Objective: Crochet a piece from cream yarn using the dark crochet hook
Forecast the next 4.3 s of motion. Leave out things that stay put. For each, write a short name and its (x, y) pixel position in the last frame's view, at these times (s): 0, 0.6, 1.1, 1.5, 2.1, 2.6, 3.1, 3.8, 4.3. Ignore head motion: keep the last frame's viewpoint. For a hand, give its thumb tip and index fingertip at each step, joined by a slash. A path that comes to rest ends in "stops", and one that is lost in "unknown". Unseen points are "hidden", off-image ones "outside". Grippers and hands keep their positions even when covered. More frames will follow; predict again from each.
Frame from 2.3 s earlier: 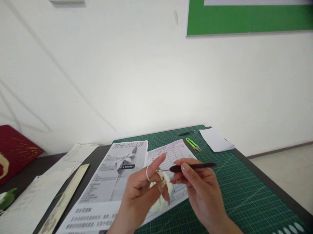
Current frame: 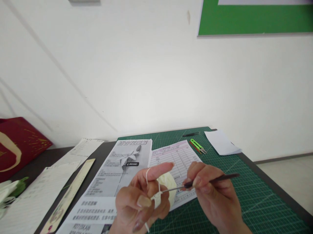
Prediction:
dark crochet hook: (201, 183) (190, 167) (198, 169) (188, 191) (188, 183) (197, 184) (200, 184) (204, 187) (211, 198)
small cream crochet piece: (157, 199) (167, 185) (169, 177) (165, 178) (164, 203) (165, 211) (166, 211) stops
left hand: (150, 202)/(174, 168) (173, 192)/(172, 160) (173, 179)/(171, 154) (162, 180)/(167, 146) (158, 211)/(181, 164) (160, 222)/(185, 172) (163, 224)/(185, 171) (162, 218)/(184, 169) (161, 215)/(182, 170)
right hand: (205, 185)/(200, 189) (190, 164)/(184, 162) (190, 170)/(186, 165) (185, 200)/(178, 192) (194, 177)/(188, 180) (202, 181)/(197, 188) (207, 181)/(201, 190) (210, 188)/(202, 193) (215, 204)/(202, 211)

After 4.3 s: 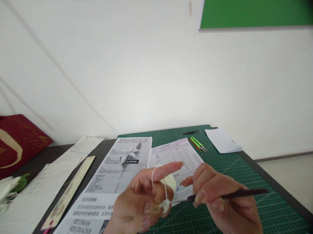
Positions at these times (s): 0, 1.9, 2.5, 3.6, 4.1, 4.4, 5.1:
dark crochet hook: (211, 196) hidden hidden (215, 200) (195, 170) (196, 166) (193, 192)
small cream crochet piece: (165, 206) (167, 200) (167, 182) (164, 185) (168, 186) (166, 173) (166, 176)
left hand: (160, 213)/(182, 167) (163, 204)/(177, 159) (164, 185)/(152, 146) (159, 186)/(160, 151) (168, 186)/(167, 156) (168, 176)/(164, 154) (163, 176)/(169, 149)

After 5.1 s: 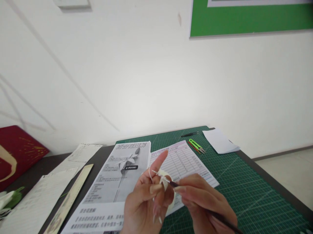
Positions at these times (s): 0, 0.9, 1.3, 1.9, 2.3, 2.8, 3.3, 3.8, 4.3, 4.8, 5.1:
dark crochet hook: (190, 196) (196, 181) (200, 186) (187, 172) (192, 171) (181, 198) (192, 191) (192, 181) stops
small cream crochet piece: (163, 182) (160, 194) (158, 198) (169, 188) (166, 182) (165, 183) (159, 194) (156, 199) (156, 205) (159, 204) (157, 207)
left hand: (160, 182)/(166, 154) (154, 199)/(171, 163) (151, 200)/(172, 167) (170, 197)/(173, 173) (172, 192)/(172, 167) (162, 183)/(160, 151) (152, 198)/(170, 160) (152, 205)/(172, 166) (150, 210)/(174, 174) (155, 217)/(175, 174) (149, 214)/(172, 175)
right hand: (185, 199)/(178, 194) (200, 184)/(196, 185) (201, 187)/(197, 193) (189, 167)/(183, 167) (190, 168)/(185, 168) (177, 212)/(176, 198) (192, 195)/(187, 193) (196, 183)/(192, 185) (198, 182)/(194, 186) (197, 183)/(194, 183) (196, 180)/(193, 182)

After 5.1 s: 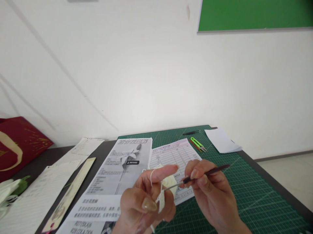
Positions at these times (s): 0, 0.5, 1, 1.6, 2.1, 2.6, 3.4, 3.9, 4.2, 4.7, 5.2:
dark crochet hook: (197, 177) (191, 169) (189, 166) (189, 169) (185, 167) (182, 165) (192, 180) (188, 177) (193, 179) (198, 179) (196, 177)
small cream crochet piece: (161, 199) (165, 192) (172, 180) (166, 181) (162, 181) (164, 176) (164, 175) (166, 195) (167, 200) (169, 202) (168, 203)
left hand: (153, 206)/(177, 169) (162, 199)/(175, 172) (176, 186)/(181, 159) (166, 186)/(175, 161) (157, 182)/(168, 160) (167, 180)/(172, 152) (162, 177)/(169, 147) (162, 202)/(183, 164) (164, 208)/(187, 170) (164, 210)/(188, 172) (162, 211)/(186, 172)
right hand: (200, 175)/(197, 177) (191, 164)/(186, 166) (188, 163)/(183, 164) (187, 165)/(182, 167) (184, 162)/(180, 164) (183, 161)/(179, 161) (187, 182)/(184, 178) (195, 170)/(189, 175) (198, 172)/(192, 179) (206, 172)/(199, 182) (203, 168)/(198, 180)

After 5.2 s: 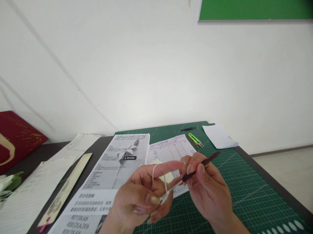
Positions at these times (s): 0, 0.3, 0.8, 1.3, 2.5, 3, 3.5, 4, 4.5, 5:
dark crochet hook: (193, 172) (193, 173) (192, 173) (195, 175) (201, 211) (190, 204) (180, 199) (204, 189) (203, 178) (191, 164)
small cream crochet piece: (164, 198) (165, 199) (164, 200) (164, 201) (164, 189) (162, 184) (162, 175) (160, 180) (157, 184) (164, 181)
left hand: (157, 206)/(183, 167) (158, 207)/(184, 168) (158, 208)/(184, 167) (159, 207)/(184, 168) (159, 194)/(177, 157) (157, 190)/(173, 151) (161, 176)/(157, 146) (156, 182)/(163, 151) (154, 187)/(167, 151) (165, 181)/(172, 155)
right hand: (200, 163)/(195, 175) (200, 164)/(194, 174) (198, 162)/(193, 174) (203, 167)/(196, 178) (201, 224)/(188, 222) unknown

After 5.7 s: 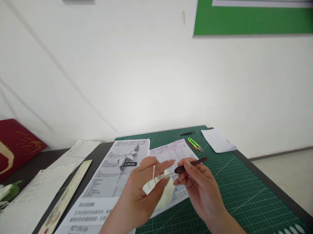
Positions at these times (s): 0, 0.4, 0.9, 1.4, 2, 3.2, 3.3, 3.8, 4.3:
dark crochet hook: (186, 166) (188, 165) (184, 165) (185, 164) (185, 189) (191, 167) (192, 168) (196, 175) (196, 173)
small cream crochet piece: (161, 177) (163, 175) (169, 173) (170, 173) (168, 178) (169, 177) (168, 179) (168, 181) (168, 188)
left hand: (164, 179)/(176, 162) (162, 175)/(174, 160) (169, 169)/(166, 148) (167, 167)/(162, 146) (168, 167)/(161, 147) (165, 168)/(156, 145) (166, 170)/(157, 145) (167, 174)/(158, 147) (169, 182)/(162, 150)
right hand: (186, 163)/(182, 165) (186, 162)/(181, 163) (184, 161)/(178, 162) (184, 163)/(179, 162) (176, 186)/(171, 177) (191, 166)/(187, 164) (191, 167)/(188, 164) (195, 177)/(191, 177) (200, 175)/(194, 175)

